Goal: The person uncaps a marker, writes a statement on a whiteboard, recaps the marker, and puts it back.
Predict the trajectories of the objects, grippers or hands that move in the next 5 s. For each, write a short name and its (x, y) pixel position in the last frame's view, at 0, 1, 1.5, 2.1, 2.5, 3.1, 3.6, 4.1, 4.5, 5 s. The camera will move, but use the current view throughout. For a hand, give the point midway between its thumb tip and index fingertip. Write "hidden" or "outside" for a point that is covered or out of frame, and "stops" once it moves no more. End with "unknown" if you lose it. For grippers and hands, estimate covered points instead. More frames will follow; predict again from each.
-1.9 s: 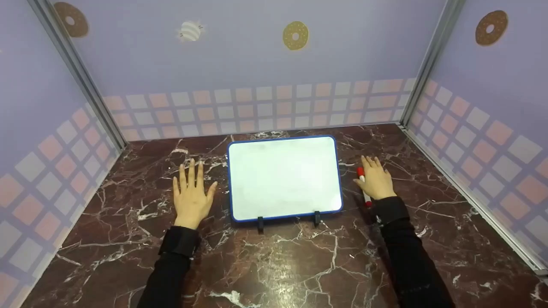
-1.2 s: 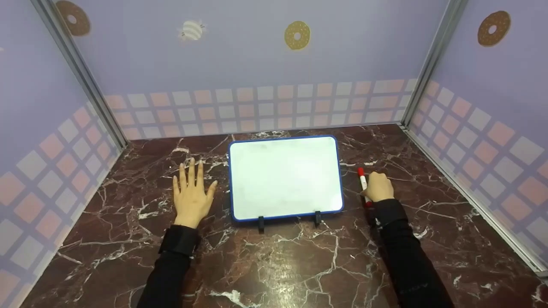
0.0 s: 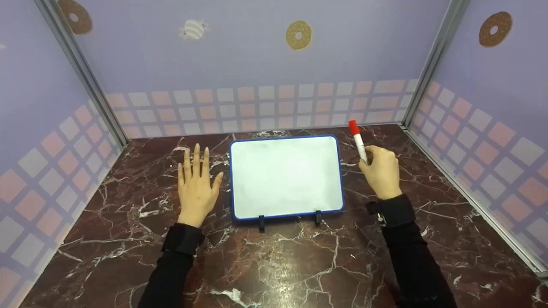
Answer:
white marker with red end: (362, 152) (289, 198) (289, 198) (296, 189) (298, 187) (298, 186) (299, 186) (299, 186) (297, 187) (291, 199)
red marker cap: (354, 127) (268, 188) (267, 191) (249, 177) (225, 167) (200, 188) hidden hidden hidden (198, 206)
left hand: (212, 158) (264, 182) (263, 185) (244, 173) (222, 164) (196, 188) (189, 197) (196, 200) (218, 163) (280, 197)
right hand: (361, 151) (291, 197) (292, 198) (302, 188) (304, 187) (304, 186) (304, 187) (305, 187) (303, 187) (293, 197)

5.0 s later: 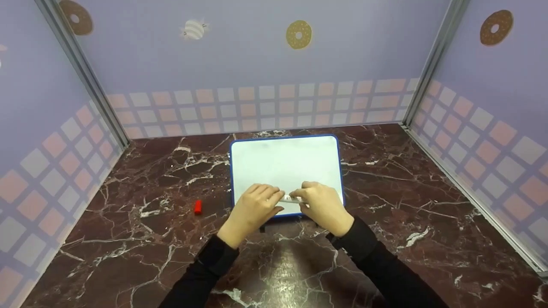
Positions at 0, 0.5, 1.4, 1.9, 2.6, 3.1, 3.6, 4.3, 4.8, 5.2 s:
white marker with red end: (291, 198) (289, 192) (291, 188) (277, 178) (268, 171) (270, 179) (272, 177) (276, 171) (278, 178) (281, 178)
left hand: (280, 197) (274, 190) (247, 162) (227, 170) stops
right hand: (293, 196) (286, 182) (283, 181) (260, 169) (256, 165) (261, 176) (261, 171) (265, 165) (268, 175) (271, 173)

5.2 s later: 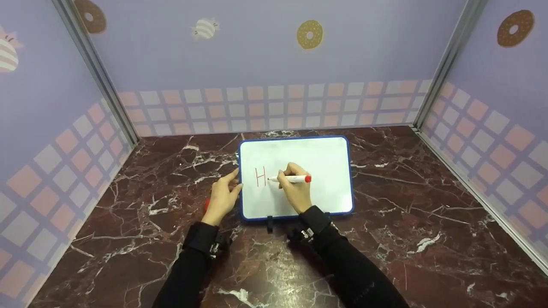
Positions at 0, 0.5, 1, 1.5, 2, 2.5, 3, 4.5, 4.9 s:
white marker with red end: (290, 179) (293, 177) (291, 180) (300, 176) (298, 171) (301, 178) (305, 171) (309, 178) (316, 176)
right hand: (280, 174) (283, 171) (281, 176) (289, 170) (286, 164) (292, 173) (295, 164) (301, 173) (306, 170)

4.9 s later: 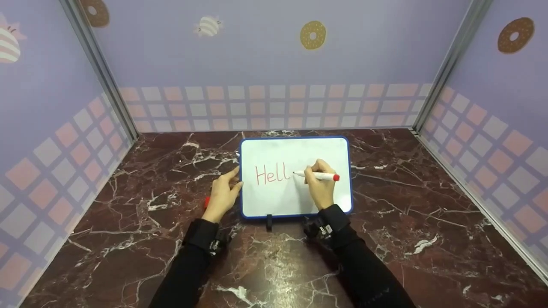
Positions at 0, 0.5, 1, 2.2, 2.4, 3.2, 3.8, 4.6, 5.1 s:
white marker with red end: (316, 175) (316, 175) (317, 175) (329, 173) (330, 173) (333, 172) (337, 171) stops
right hand: (307, 169) (306, 168) (309, 171) (320, 167) (320, 168) (325, 167) (329, 165) stops

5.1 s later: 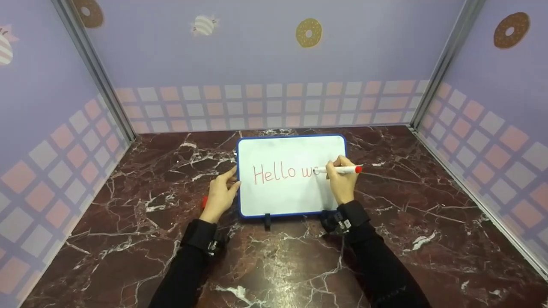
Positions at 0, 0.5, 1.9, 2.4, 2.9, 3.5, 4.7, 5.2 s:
white marker with red end: (338, 169) (347, 169) (355, 167) (352, 166) (352, 167) (361, 166) stops
right hand: (329, 164) (339, 163) (345, 159) (341, 157) (344, 164) (354, 161) (352, 157) (350, 156)

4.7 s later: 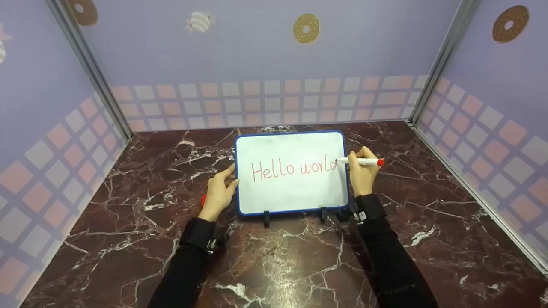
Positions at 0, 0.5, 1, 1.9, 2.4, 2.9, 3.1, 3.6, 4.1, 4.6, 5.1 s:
white marker with red end: (360, 161) (359, 161) (361, 163) (364, 161) (363, 162) (364, 163) (363, 163) (380, 157) (392, 155) (390, 155) (372, 154)
red marker cap: (204, 199) (204, 199) (204, 199) (204, 199) (204, 199) (204, 199) (204, 199) (205, 199) (207, 198) (206, 191) (240, 168)
left hand: (234, 168) (234, 168) (234, 168) (234, 168) (235, 168) (234, 168) (234, 168) (225, 166) (207, 194) (203, 189) (239, 165)
right hand: (350, 154) (348, 152) (353, 158) (352, 152) (356, 157) (357, 158) (356, 158) (373, 151) (383, 148) (381, 147) (360, 146)

